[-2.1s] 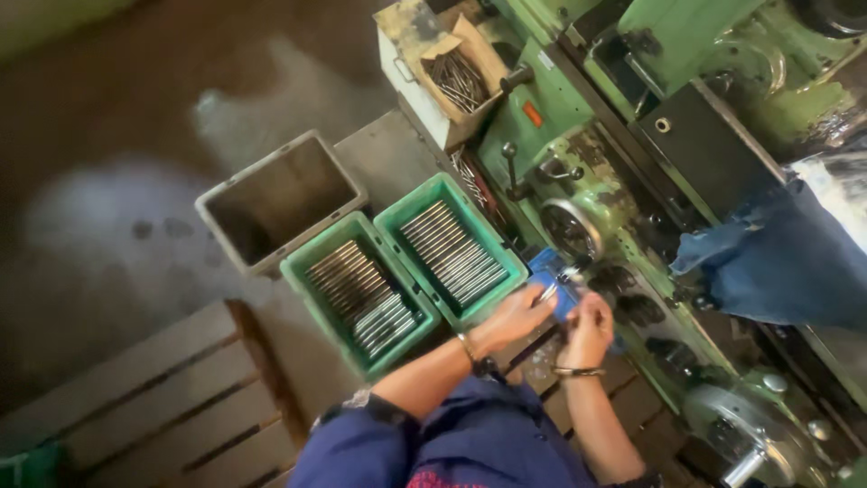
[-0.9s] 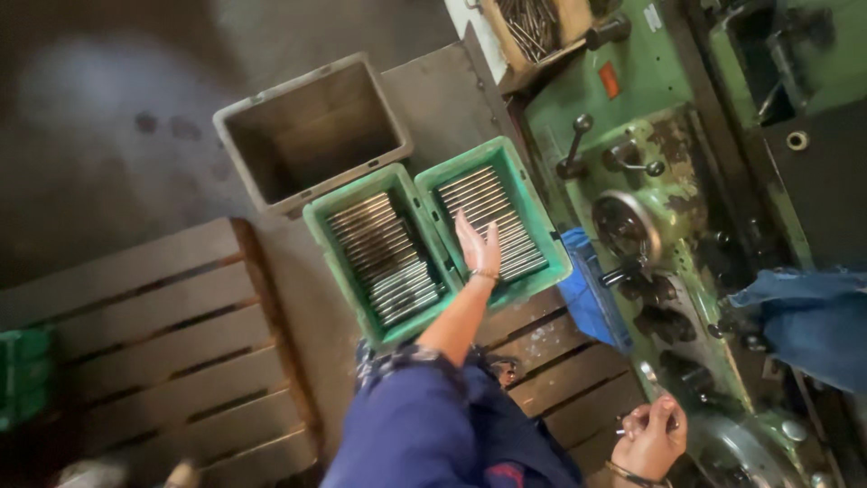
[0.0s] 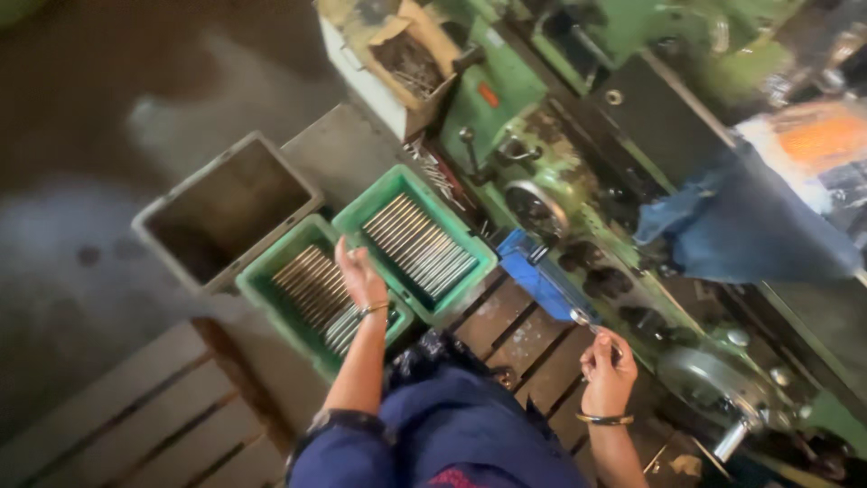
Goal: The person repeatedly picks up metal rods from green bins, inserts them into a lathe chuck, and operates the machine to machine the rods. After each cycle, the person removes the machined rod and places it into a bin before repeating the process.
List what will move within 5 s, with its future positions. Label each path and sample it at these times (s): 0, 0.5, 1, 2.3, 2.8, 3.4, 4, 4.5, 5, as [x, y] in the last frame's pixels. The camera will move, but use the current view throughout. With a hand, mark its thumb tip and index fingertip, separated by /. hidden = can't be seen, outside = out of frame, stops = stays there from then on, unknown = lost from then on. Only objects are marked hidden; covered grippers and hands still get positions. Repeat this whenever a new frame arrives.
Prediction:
steel rod: [358, 268] [622, 347] [649, 363] [713, 406] [738, 428] [801, 453] [863, 429] [664, 359] outside
metal drive dog clamp: [583, 320] [652, 336] [676, 355] [779, 386] [808, 402] [836, 406] outside [640, 333] outside
small hex key: hidden hidden hidden [828, 421] [855, 431] outside outside outside outside
left hand: [365, 254]/[359, 246] [628, 311]/[645, 332] [668, 327]/[680, 340] [763, 332]/[759, 372] [791, 356]/[781, 392] [862, 405]/[836, 413] outside [659, 331]/[660, 333] outside
right hand: [603, 337]/[597, 331] [667, 359]/[662, 348] [690, 377]/[688, 364] [828, 430]/[831, 422] [848, 440]/[861, 436] outside outside outside outside

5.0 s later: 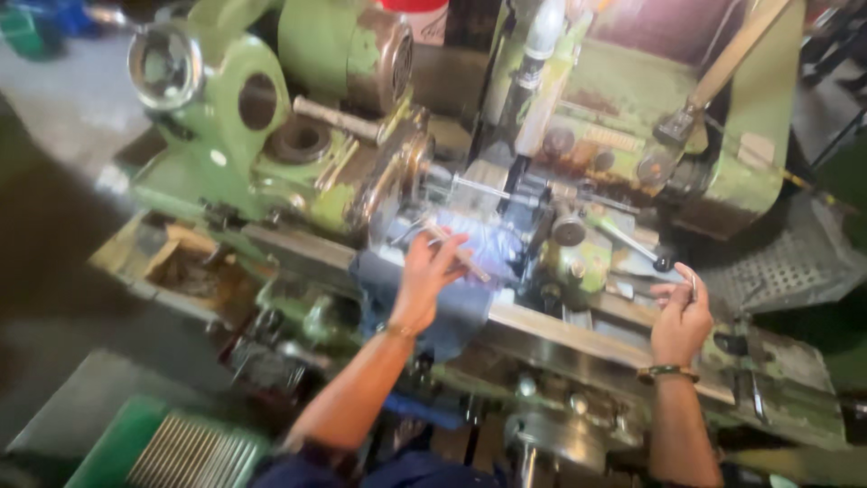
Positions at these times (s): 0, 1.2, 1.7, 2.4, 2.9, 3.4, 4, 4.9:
steel rod: [457, 253] [480, 229] [482, 224] [483, 232] [498, 218] [492, 217] [483, 211] [506, 189]
steel rod: [482, 187] [503, 212] [502, 209] [492, 215] [477, 237] [480, 239] [487, 248] [506, 399]
metal drive dog clamp: [423, 228] hidden hidden [464, 212] [466, 212] [459, 212] [451, 203] [506, 179]
metal drive dog clamp: [454, 182] [475, 207] [475, 204] hidden hidden hidden hidden [503, 356]
tailstock lever with black knob: [631, 243] [614, 247] [615, 245] [607, 252] [612, 252] [609, 250] [647, 248] [647, 248]
left hand: [451, 245]/[449, 234] [493, 198]/[496, 206] [493, 197]/[493, 204] [483, 201]/[483, 207] [480, 205]/[481, 210] [475, 207]/[478, 210] [479, 202]/[483, 203] [525, 376]/[525, 362]
right hand: [677, 284]/[672, 275] [636, 267]/[642, 263] [635, 266]/[641, 263] [625, 271]/[633, 275] [627, 271]/[634, 277] [628, 266]/[634, 270] [726, 392]/[716, 381] [567, 393]/[574, 392]

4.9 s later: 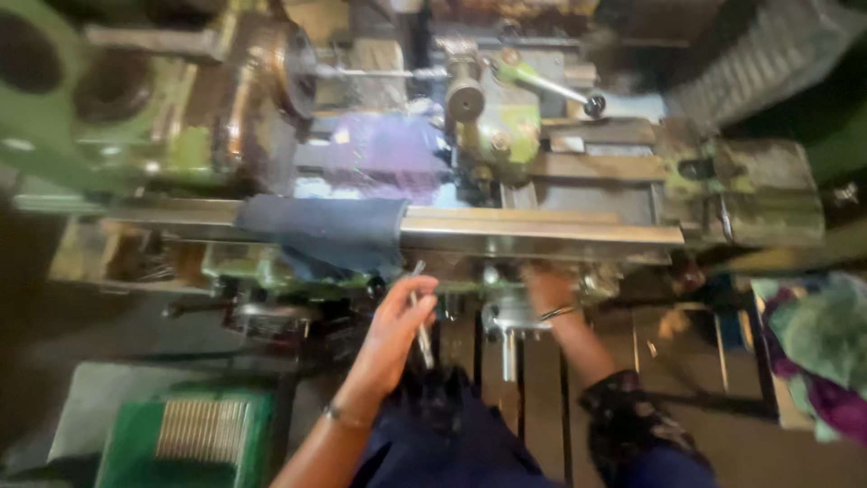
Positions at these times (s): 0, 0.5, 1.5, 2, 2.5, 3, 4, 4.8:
steel rod: [421, 325] [368, 370] [332, 365] [296, 408] [280, 422] [275, 425] [283, 410] [212, 388]
metal drive dog clamp: [416, 278] [352, 345] [288, 360] [260, 393] [261, 399] [253, 396] [257, 389] [162, 387]
small hex key: hidden hidden [399, 373] [365, 392] [348, 391] [340, 398] [324, 413] [434, 376]
flat metal snap gauge: hidden hidden [396, 344] [358, 367] [341, 371] [355, 383] [321, 389] [429, 372]
left hand: [429, 300]/[431, 282] [367, 346]/[349, 327] [287, 346]/[291, 342] [263, 375]/[271, 375] [271, 393]/[275, 388] [261, 380]/[267, 378] [258, 376]/[266, 366] [159, 368]/[157, 370]
right hand: [524, 272]/[532, 267] [446, 244]/[455, 231] [390, 359]/[400, 335] [356, 378]/[364, 353] [335, 381]/[334, 367] [352, 390]/[348, 383] [315, 399]/[316, 369] [428, 374]/[426, 361]

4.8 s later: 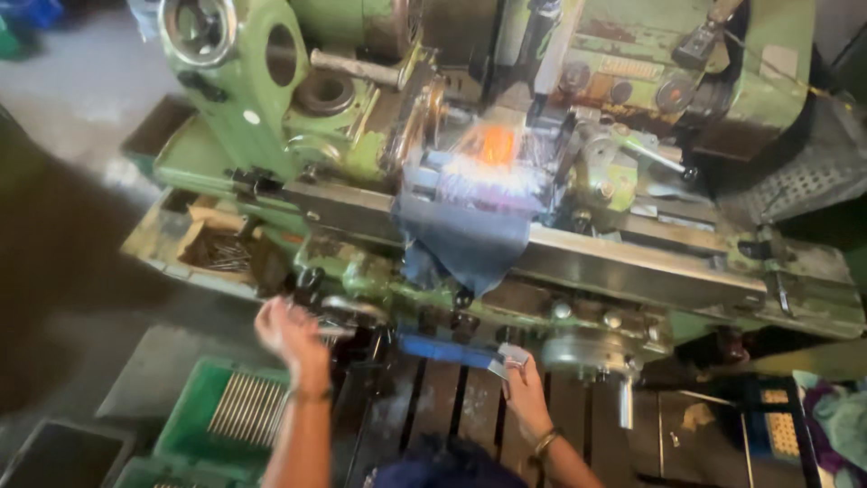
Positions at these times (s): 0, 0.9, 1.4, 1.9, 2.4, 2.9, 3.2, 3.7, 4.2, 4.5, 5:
steel rod: [322, 331] [439, 357] [482, 342] [442, 355] [405, 348] [317, 383] [262, 388] hidden hidden hidden hidden
steel rod: hidden hidden hidden hidden hidden hidden hidden hidden [255, 482] [245, 480] [321, 379]
metal drive dog clamp: [282, 319] [430, 325] [489, 322] [448, 338] [411, 335] [418, 313] [428, 348] [417, 349] [358, 356] [357, 364] [373, 353]
small hex key: [512, 363] [510, 337] [509, 321] [485, 337] [458, 355] [431, 372] [431, 386] [431, 405] hidden hidden hidden
left hand: [284, 301]/[281, 303] [443, 314]/[441, 320] [507, 317]/[492, 315] [469, 329]/[450, 342] [419, 330]/[411, 328] [323, 377]/[321, 363] [262, 381]/[262, 368] [247, 397]/[229, 394] [267, 469]/[253, 459] [253, 466]/[245, 460] [304, 356]/[331, 356]
right hand: [508, 359]/[505, 349] [492, 317]/[484, 320] [523, 313]/[504, 320] [479, 332]/[469, 346] [439, 334]/[433, 333] [437, 323]/[435, 326] [446, 356]/[443, 353] [433, 357]/[432, 355] [374, 357]/[373, 358] [375, 366]/[373, 366] [394, 367]/[390, 360]

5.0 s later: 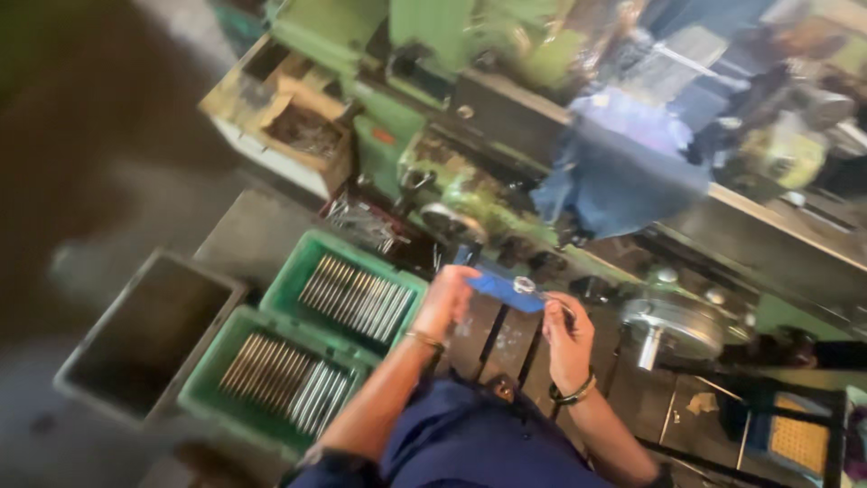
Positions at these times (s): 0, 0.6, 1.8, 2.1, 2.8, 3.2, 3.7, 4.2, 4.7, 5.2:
steel rod: [688, 62] [688, 62] [688, 62] [688, 62] [688, 62] [688, 62] [688, 62] [688, 62] [670, 79] [659, 94]
steel rod: [457, 298] [614, 326] [772, 305] [762, 339] [832, 376] [855, 341] [685, 312] [811, 164] [689, 67] [676, 83]
metal drive dog clamp: hidden [650, 63] [650, 63] [650, 63] [650, 63] [650, 63] [650, 63] [650, 63] [642, 64] [635, 84]
metal drive dog clamp: [528, 287] [664, 318] outside outside outside outside [704, 286] outside hidden hidden
small hex key: hidden hidden hidden [727, 318] [767, 302] [805, 301] [821, 293] outside hidden hidden
tailstock lever with black knob: outside outside outside outside outside outside outside outside [825, 136] [807, 150]
left hand: [447, 272]/[467, 279] [573, 271]/[596, 303] [682, 257]/[680, 282] [666, 255]/[681, 293] [725, 284]/[721, 307] [782, 291]/[756, 288] [600, 271]/[600, 273] [667, 161]/[655, 157] [662, 58]/[657, 67] [657, 73]/[650, 82]
right hand: [552, 305]/[544, 298] [609, 328]/[610, 317] [728, 327]/[704, 329] [722, 325]/[733, 316] [763, 306]/[768, 296] [796, 296]/[806, 289] [806, 286]/[799, 285] outside [844, 158]/[850, 156] [828, 172]/[827, 181]

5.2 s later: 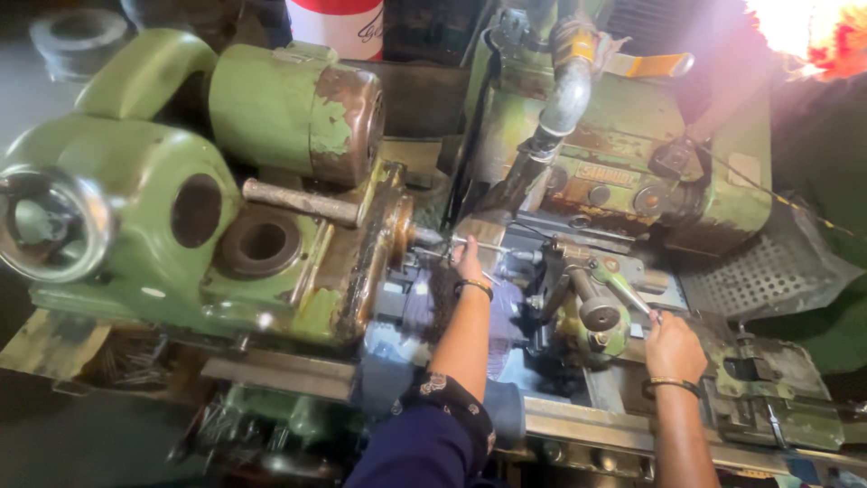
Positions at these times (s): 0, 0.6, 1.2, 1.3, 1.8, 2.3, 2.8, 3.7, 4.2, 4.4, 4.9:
steel rod: [481, 245] [473, 251] [472, 277] [471, 275] [475, 279] [469, 284] [368, 452] outside outside outside outside
steel rod: [473, 267] [465, 268] [478, 250] [480, 251] [476, 249] [490, 247] [490, 247] [490, 247] hidden hidden hidden
metal drive dog clamp: [452, 244] [449, 250] hidden hidden hidden hidden [311, 436] hidden hidden hidden outside
metal drive dog clamp: hidden hidden [442, 251] [444, 249] [446, 249] [478, 252] [478, 252] hidden hidden hidden hidden
tailstock lever with black knob: [627, 291] [629, 293] [627, 297] [628, 296] [628, 289] [663, 295] stops
left hand: [469, 230]/[469, 235] [466, 237]/[460, 245] [462, 244]/[464, 243] [461, 244]/[464, 242] [455, 244]/[463, 245] [441, 240]/[438, 240] [316, 432]/[302, 397] outside outside outside outside
right hand: [653, 314]/[658, 318] [656, 314]/[663, 321] [651, 316]/[657, 321] [651, 316]/[658, 323] [655, 316]/[659, 299] outside [646, 472]/[649, 447] outside outside/[547, 483] outside outside/[561, 478]

